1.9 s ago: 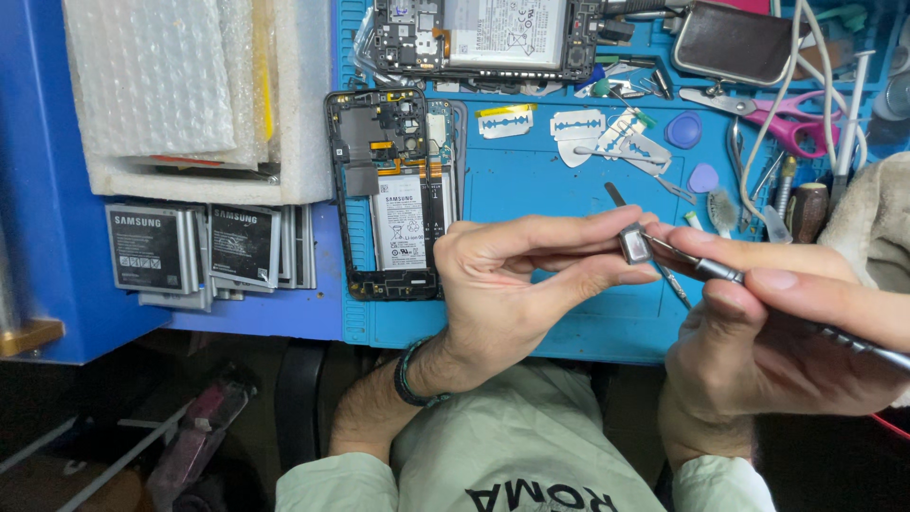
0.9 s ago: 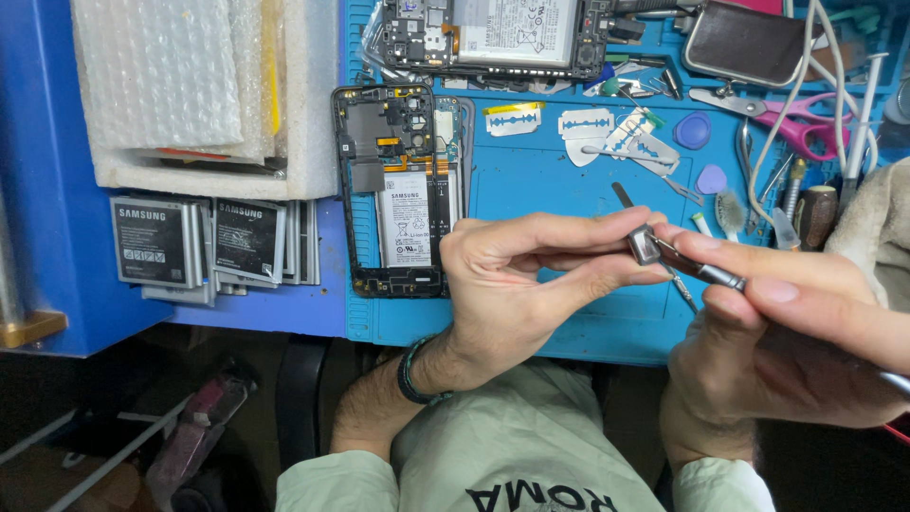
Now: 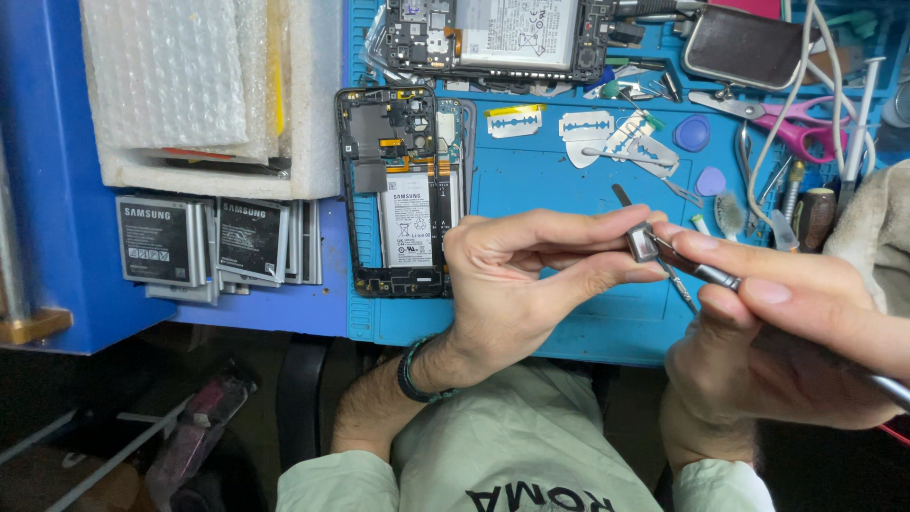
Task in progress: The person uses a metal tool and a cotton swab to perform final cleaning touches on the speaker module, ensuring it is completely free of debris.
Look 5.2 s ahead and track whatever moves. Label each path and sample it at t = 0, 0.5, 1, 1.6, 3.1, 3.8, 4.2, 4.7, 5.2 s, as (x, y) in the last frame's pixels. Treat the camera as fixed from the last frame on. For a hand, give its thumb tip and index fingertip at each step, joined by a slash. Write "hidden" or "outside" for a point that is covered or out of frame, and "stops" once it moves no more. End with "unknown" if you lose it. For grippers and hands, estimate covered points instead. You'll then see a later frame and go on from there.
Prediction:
right hand: (728, 268)/(707, 265) (726, 265)/(710, 264) (723, 272)/(707, 252) (723, 268)/(705, 246) (727, 275)/(725, 275) (725, 270)/(712, 254) (734, 256)/(720, 262) stops

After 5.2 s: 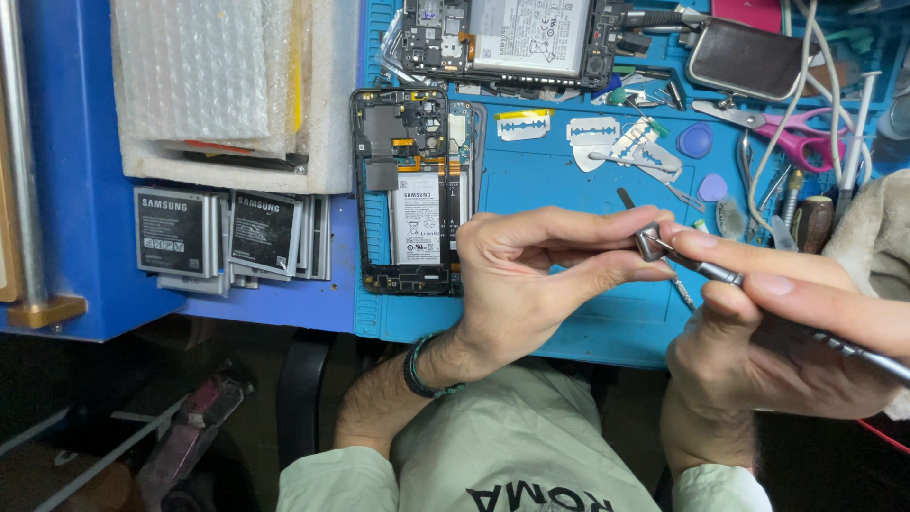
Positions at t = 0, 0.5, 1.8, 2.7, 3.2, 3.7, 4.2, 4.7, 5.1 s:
small speaker module: (650, 243) (651, 243) (651, 244) (647, 242) (657, 270) (660, 285) (647, 256) (650, 250) (655, 252)
metal precision screwdriver: (796, 310) (799, 310) (802, 311) outside (901, 354) outside (899, 348) outside outside
left hand: (655, 274)/(642, 222) (656, 275)/(642, 222) (651, 272)/(640, 231) (650, 281)/(646, 222) (666, 312)/(658, 248) (668, 315)/(656, 268) (661, 300)/(648, 234) (663, 294)/(650, 228) (671, 293)/(655, 228)
right hand: (736, 253)/(728, 266) (734, 255)/(722, 256) (737, 256)/(725, 257) (904, 311)/outside (881, 303)/(886, 307) (899, 302)/outside (881, 292)/(898, 296) outside/(903, 303) unknown

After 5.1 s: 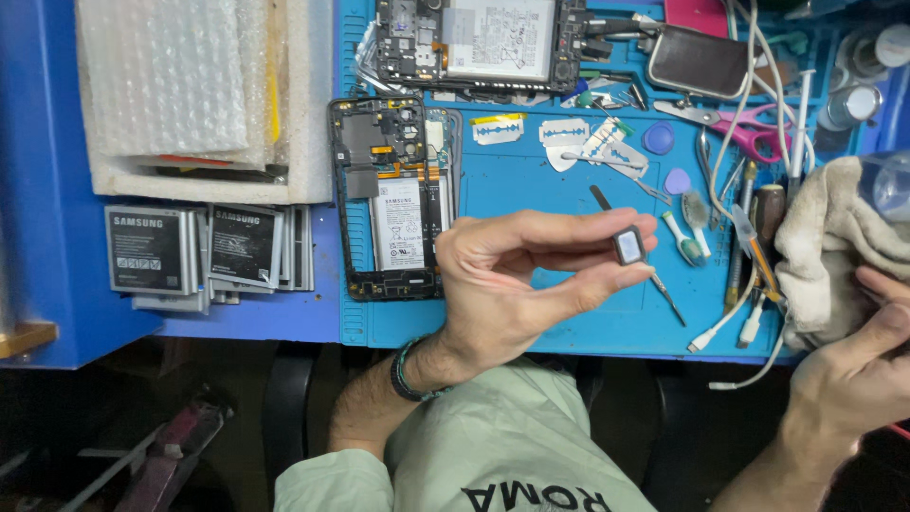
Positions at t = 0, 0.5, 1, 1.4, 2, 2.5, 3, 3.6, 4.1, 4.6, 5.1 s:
small speaker module: (628, 246) (610, 257) (572, 236) stops
metal precision screwdriver: (861, 281) (866, 256) (849, 275) stops
white cotton swab: (604, 161) (604, 161) (604, 161) (608, 159) (695, 249) (719, 332) (663, 316) (661, 311) (650, 307) (612, 268) (618, 269)
pink-handled scissors: (734, 125) (734, 125) (734, 125) (734, 125) (734, 125) (734, 125) (734, 125) (734, 125) (734, 125) (734, 129) (762, 149)
left hand: (645, 284)/(627, 224) (627, 281)/(634, 254) (585, 257)/(580, 238) (593, 273)/(576, 248) (601, 295)/(600, 274) (686, 368)/(699, 366) (671, 326)/(667, 329) (663, 331)/(661, 312) (674, 317)/(665, 307) (630, 286)/(647, 271) (635, 289)/(657, 267)

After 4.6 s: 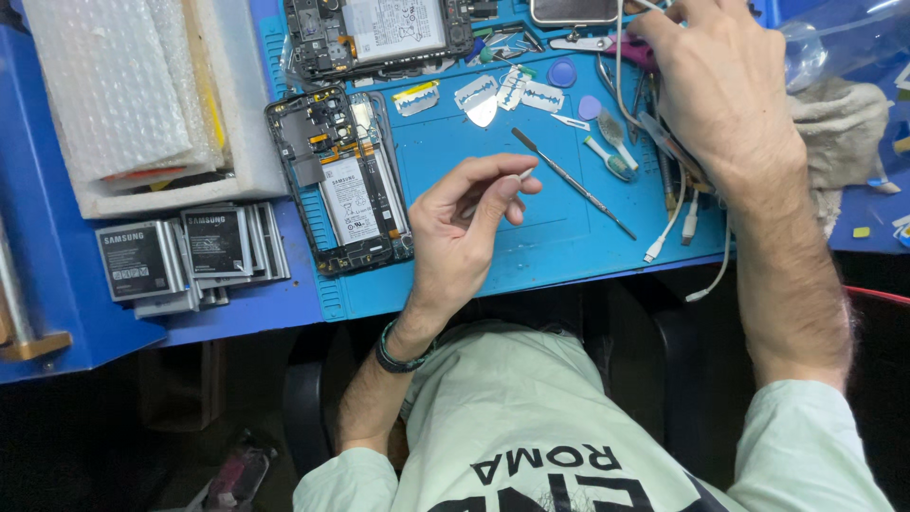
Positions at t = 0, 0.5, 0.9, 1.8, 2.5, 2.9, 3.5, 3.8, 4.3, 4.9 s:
white cotton swab: (518, 181) (516, 178) (537, 166) (695, 172) (603, 171) (611, 168) (614, 169) stops
pink-handled scissors: (626, 48) (653, 59) (723, 84) (699, 205) (633, 189) (640, 189) (643, 191) (654, 188) (648, 193) (650, 196)
left hand: (517, 180)/(531, 166) (518, 180)/(531, 156) (549, 167)/(560, 148) (705, 166)/(718, 151) (622, 155)/(625, 141) (631, 152)/(639, 138) (632, 150)/(641, 135) (634, 150)/(650, 140) stops
right hand: (668, 52)/(641, 20) (679, 72)/(676, 45) (722, 107)/(742, 86) (684, 234)/(714, 205) (632, 220)/(648, 188) (633, 220)/(648, 190) (642, 227)/(657, 193) (648, 217)/(661, 191) (646, 226)/(663, 191) (651, 227)/(662, 195)

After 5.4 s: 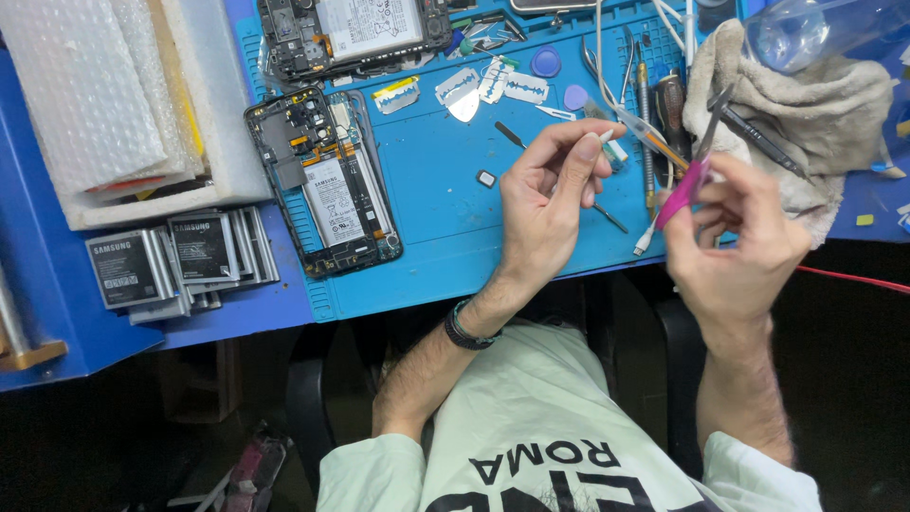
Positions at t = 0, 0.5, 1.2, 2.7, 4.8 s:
white cotton swab: (580, 161) (615, 184) (623, 183) (584, 214) (621, 228)
pink-handled scissors: (697, 164) (629, 30) (619, 56) stops
clear plastic bottle: (813, 28) (813, 28) (813, 28) (870, 239) (863, 126)
left hand: (591, 140)/(614, 131) (609, 166)/(608, 160) (614, 162)/(619, 167) (603, 206)/(607, 200) (635, 225)/(650, 212)
right hand: (682, 190)/(710, 155) (722, 58)/(691, 2) (623, 187)/(624, 201) outside/(879, 160) outside

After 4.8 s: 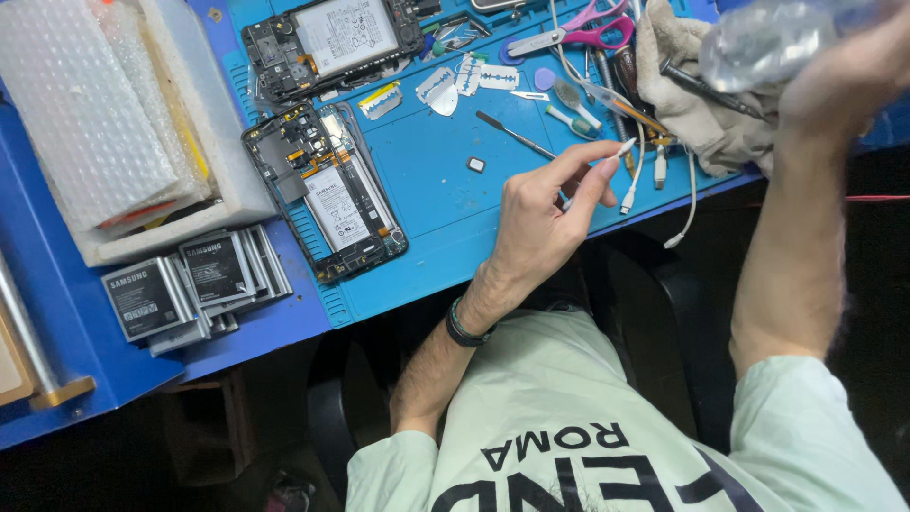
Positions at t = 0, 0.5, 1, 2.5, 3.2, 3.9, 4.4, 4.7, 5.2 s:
small speaker module: (475, 164) (475, 164) (475, 164) (465, 167) (453, 111) (454, 130) (445, 129) stops
white cotton swab: (600, 174) (591, 148) (607, 169) (499, 145) (506, 78) (507, 96) (516, 96) (522, 114) (507, 99)
clear plastic bottle: (789, 40) (737, 12) outside stops
left hand: (612, 167)/(623, 154) (594, 157)/(593, 153) (600, 167)/(599, 163) (469, 169)/(461, 163) (469, 131)/(438, 92) (460, 136)/(435, 112) (453, 135)/(427, 126) stops

